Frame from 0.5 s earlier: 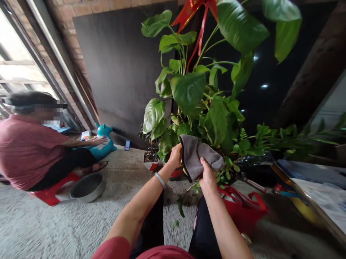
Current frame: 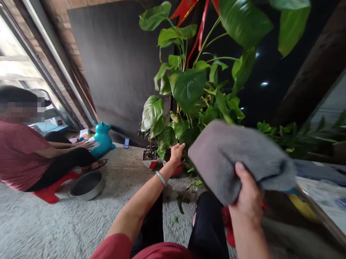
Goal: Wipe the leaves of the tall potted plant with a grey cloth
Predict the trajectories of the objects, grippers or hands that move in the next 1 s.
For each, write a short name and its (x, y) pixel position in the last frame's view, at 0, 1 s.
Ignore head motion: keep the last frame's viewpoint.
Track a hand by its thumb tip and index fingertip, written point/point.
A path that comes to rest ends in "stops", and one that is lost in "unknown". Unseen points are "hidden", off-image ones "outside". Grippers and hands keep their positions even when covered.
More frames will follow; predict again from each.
grey cloth: (235, 158) (199, 181)
left hand: (188, 141)/(183, 147) (174, 150)/(172, 153)
right hand: (227, 157)/(234, 156) (201, 175)/(203, 174)

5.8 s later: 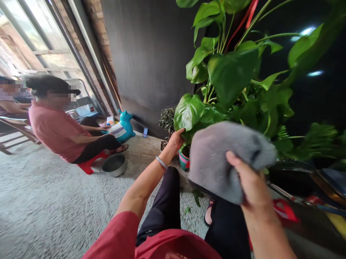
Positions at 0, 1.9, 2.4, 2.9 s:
grey cloth: (227, 158) hidden outside (331, 177)
right hand: (227, 148)/(235, 143) outside outside outside

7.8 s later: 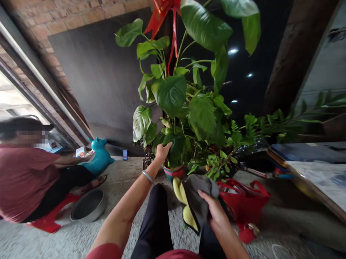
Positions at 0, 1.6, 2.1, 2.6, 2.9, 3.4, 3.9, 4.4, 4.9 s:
grey cloth: (197, 200) (253, 189) (225, 190) (231, 189) (211, 222) (202, 221) (201, 216) (214, 205) (228, 195)
left hand: (173, 142)/(171, 143) (208, 184)/(206, 177) (203, 184)/(203, 183) (200, 192)/(200, 187) (195, 198)/(197, 190) (187, 192)/(188, 188) (182, 195)/(182, 190) (186, 198)/(185, 196) (186, 198)/(187, 193)
right hand: (201, 187)/(201, 187) (247, 186)/(255, 189) (235, 188)/(236, 182) (242, 191)/(247, 185) (215, 210)/(218, 205) (209, 212)/(212, 206) (209, 207)/(213, 204) unknown

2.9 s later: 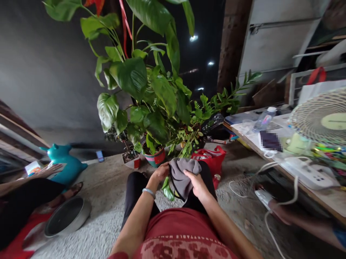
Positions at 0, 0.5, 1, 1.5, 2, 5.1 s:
grey cloth: (184, 176) (177, 177) (177, 175) (186, 165) (194, 155) (164, 156)
left hand: (173, 168)/(174, 162) (167, 166)/(168, 163) (163, 169)/(163, 166) (167, 171)/(166, 170) (167, 171)/(167, 168) unknown

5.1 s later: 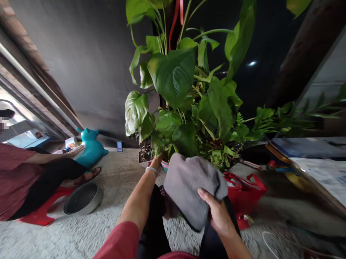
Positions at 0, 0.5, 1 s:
grey cloth: (192, 187) (185, 192) (196, 201)
right hand: (197, 186)/(200, 176) (193, 185)/(199, 178) (203, 194)/(205, 193)

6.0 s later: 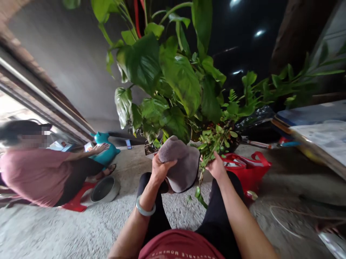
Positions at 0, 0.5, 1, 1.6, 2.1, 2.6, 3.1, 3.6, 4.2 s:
grey cloth: (180, 163) (141, 133) (147, 120) (163, 115) (151, 108) (157, 167) (167, 187) (174, 144) (184, 90)
left hand: (177, 161)/(172, 153) (138, 134)/(133, 132) (142, 126)/(139, 123) (148, 122)/(143, 116) (143, 111)/(136, 104) (152, 158)/(149, 151) (159, 172)/(166, 164) unknown
right hand: (211, 150)/(206, 152) (192, 143)/(190, 146) (180, 144)/(183, 147) (182, 146)/(186, 148) (180, 147)/(185, 148) (196, 152)/(203, 146) (179, 168)/(176, 167) (199, 171)/(201, 169) (201, 162)/(202, 163)

